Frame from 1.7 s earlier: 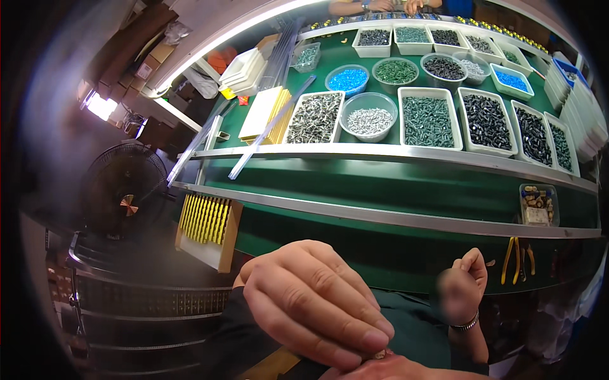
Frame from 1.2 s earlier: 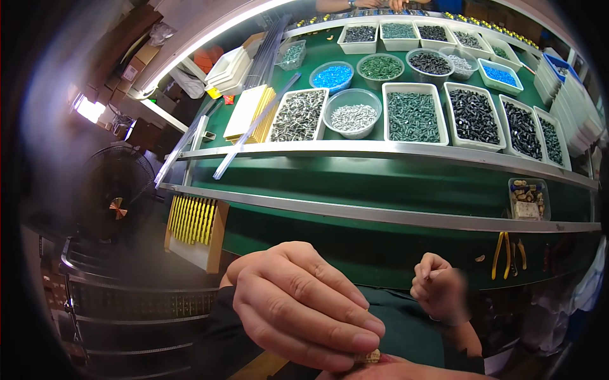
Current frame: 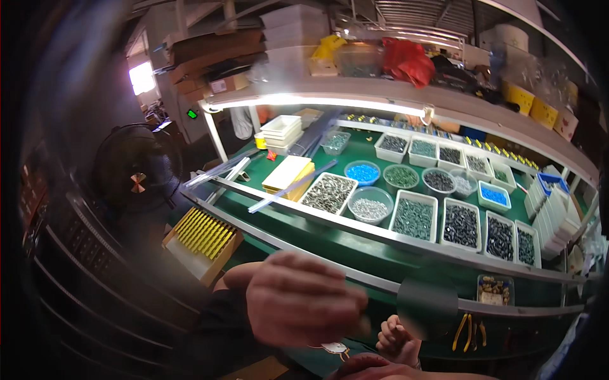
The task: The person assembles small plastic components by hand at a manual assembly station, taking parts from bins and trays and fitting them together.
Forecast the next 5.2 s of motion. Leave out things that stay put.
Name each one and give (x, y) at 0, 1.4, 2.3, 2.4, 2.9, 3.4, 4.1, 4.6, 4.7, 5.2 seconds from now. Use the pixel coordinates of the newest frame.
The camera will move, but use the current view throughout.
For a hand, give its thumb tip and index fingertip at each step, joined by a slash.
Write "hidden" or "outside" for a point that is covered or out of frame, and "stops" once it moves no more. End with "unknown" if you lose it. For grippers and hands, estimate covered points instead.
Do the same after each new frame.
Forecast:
peanut in shell: hidden (433, 292) (410, 289) (408, 290) (404, 292) (398, 296) (397, 292) (396, 297) (396, 298) (395, 291)
handful of empty peanut shells: hidden (439, 316) (426, 303) (423, 306) (415, 309) (408, 310) (413, 306) (417, 303) (417, 304) (409, 309)
left hand: (348, 321)/(346, 318) (430, 287)/(433, 292) (408, 291)/(410, 293) (407, 290)/(409, 292) unknown
right hand: (398, 326)/(393, 327) (429, 304)/(436, 296) (409, 297)/(413, 285) (406, 299)/(411, 285) (400, 302)/(408, 284) (392, 308)/(398, 294) (397, 298)/(404, 284) (398, 300)/(400, 293) (399, 300)/(399, 294) (393, 304)/(400, 286)

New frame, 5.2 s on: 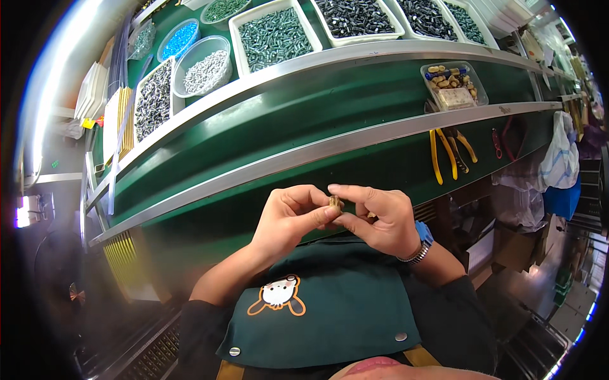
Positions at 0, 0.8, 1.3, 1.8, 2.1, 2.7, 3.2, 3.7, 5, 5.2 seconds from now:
peanut in shell: (335, 202) (338, 207) (301, 225) outside (377, 227) hidden hidden hidden hidden hidden
peanut in shell: hidden hidden hidden hidden hidden hidden hidden (430, 163) (369, 195) (366, 199)
handful of empty peanut shells: (371, 216) (375, 213) (387, 216) (381, 224) (379, 227) hidden hidden hidden (402, 217) (399, 211)
left hand: (333, 213)/(335, 214) (325, 209)/(328, 208) (288, 235)/(295, 224) outside (364, 273)/(374, 261) (438, 75)/(443, 70) (436, 71)/(437, 69) (433, 167)/(432, 153) (372, 202)/(369, 200) (370, 202)/(367, 201)
right hand: (345, 218)/(337, 192) (339, 220)/(340, 200) (348, 225)/(364, 208) (386, 226)/(393, 218) (371, 201)/(367, 204) (413, 178)/(408, 197) (419, 182)/(412, 198) (434, 178)/(438, 157) (372, 219)/(373, 189) (367, 216)/(369, 189)

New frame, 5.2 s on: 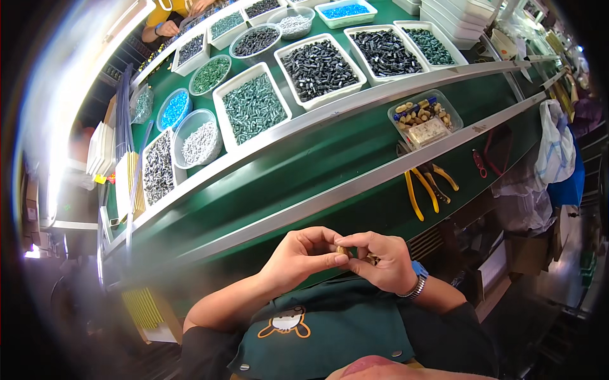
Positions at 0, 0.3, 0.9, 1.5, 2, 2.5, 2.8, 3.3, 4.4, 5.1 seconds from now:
peanut in shell: (342, 251) (333, 254) (332, 263) (330, 266) (332, 278) (334, 289) (335, 291) (319, 241) (317, 243) (312, 250)
handful of empty peanut shells: (373, 258) (365, 266) (360, 271) (356, 272) (351, 280) (353, 286) (353, 291) hidden (351, 258) hidden
left hand: (345, 254)/(343, 252) (335, 261)/(337, 256) (331, 272)/(331, 269) (328, 272)/(328, 272) (327, 281)/(328, 282) (329, 288)/(329, 288) (329, 289)/(329, 290) (317, 251)/(314, 243) (312, 253)/(311, 241) (301, 256)/(303, 243)
right hand: (346, 265)/(341, 243) (343, 266)/(334, 250) (337, 280)/(335, 259) (337, 284)/(335, 264) (333, 294)/(333, 276) (336, 298)/(335, 284) (337, 301)/(337, 288) (334, 243)/(327, 233) (331, 245)/(326, 240) (337, 229)/(330, 229)

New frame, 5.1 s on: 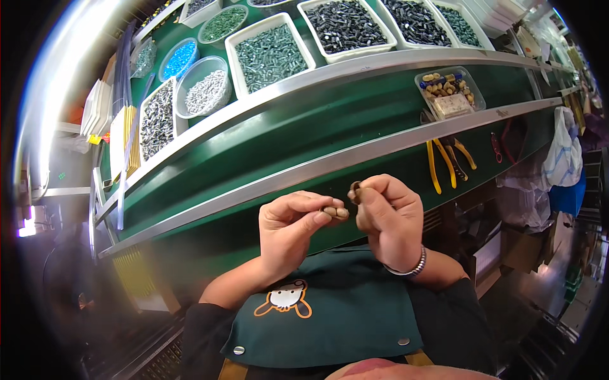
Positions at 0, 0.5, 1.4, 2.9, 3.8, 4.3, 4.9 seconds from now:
peanut in shell: (336, 212) outside (404, 230) hidden hidden hidden hidden
peanut in shell: hidden hidden hidden (437, 138) (345, 227) (343, 228) (341, 235)
handful of empty peanut shells: hidden hidden (394, 238) hidden (377, 243) (373, 242) (367, 244)
left hand: (323, 218)/(326, 203) outside (387, 245)/(402, 237) (439, 146)/(435, 136) (349, 230)/(349, 229) (342, 234)/(345, 233) (339, 240)/(338, 242)
right hand: (366, 190)/(357, 190) (389, 209)/(380, 215) (378, 210)/(363, 222) (434, 181)/(424, 182) (352, 239)/(346, 218) (349, 242)/(344, 221) (343, 254)/(346, 230)

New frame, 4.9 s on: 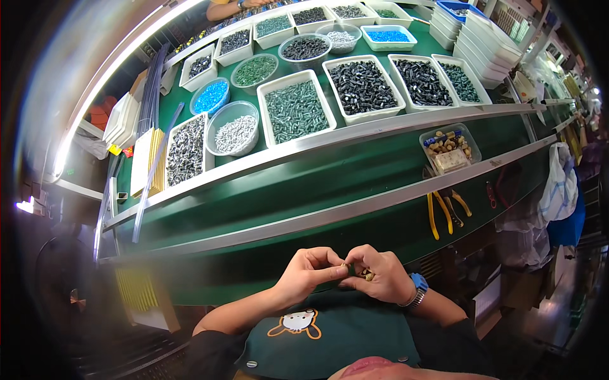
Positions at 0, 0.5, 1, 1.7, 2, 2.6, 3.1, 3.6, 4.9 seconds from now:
peanut in shell: (344, 267) (344, 273) (347, 281) (345, 275) (346, 265) (345, 256) (327, 261) (343, 366) outside
handful of empty peanut shells: (367, 275) (362, 279) (359, 286) (365, 281) (367, 275) (374, 269) hidden hidden hidden
left hand: (343, 271)/(342, 273) (341, 276)/(343, 276) (342, 282)/(344, 282) (340, 273)/(345, 274) (337, 262)/(343, 261) (335, 252)/(347, 249) (316, 268)/(325, 254) (317, 370)/(325, 366) outside/(360, 371)
right hand: (346, 285)/(350, 263) (345, 283)/(347, 269) (345, 286)/(348, 275) (344, 282)/(344, 266) (343, 275)/(340, 254) (340, 270)/(343, 253) (357, 277)/(371, 265) (390, 263)/(397, 256) (376, 263)/(385, 259)

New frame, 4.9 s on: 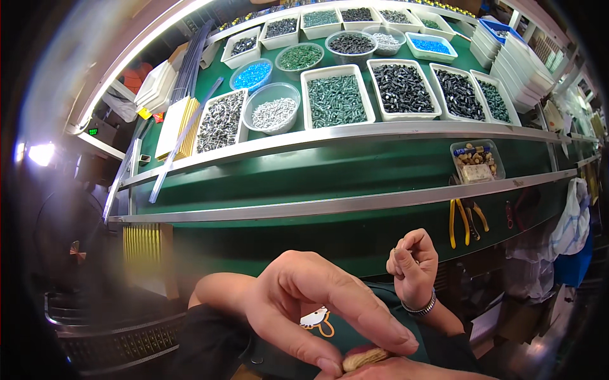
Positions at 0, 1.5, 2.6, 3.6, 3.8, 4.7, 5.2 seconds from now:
peanut in shell: (365, 358) (380, 341) (375, 340) hidden hidden hidden hidden
handful of empty peanut shells: hidden (396, 260) hidden (384, 259) (383, 260) (402, 249) (431, 262)
left hand: (334, 364)/(391, 338) (345, 339)/(404, 280) (330, 353)/(386, 238) (334, 147)/(346, 129) (332, 153)/(346, 138) (406, 230)/(417, 221) (451, 139)/(449, 137)
right hand: (396, 250)/(405, 248) (374, 256)/(381, 254) (369, 263)/(370, 270) (371, 239)/(369, 250) (370, 241)/(369, 252) (402, 218)/(392, 238) (430, 233)/(427, 251)

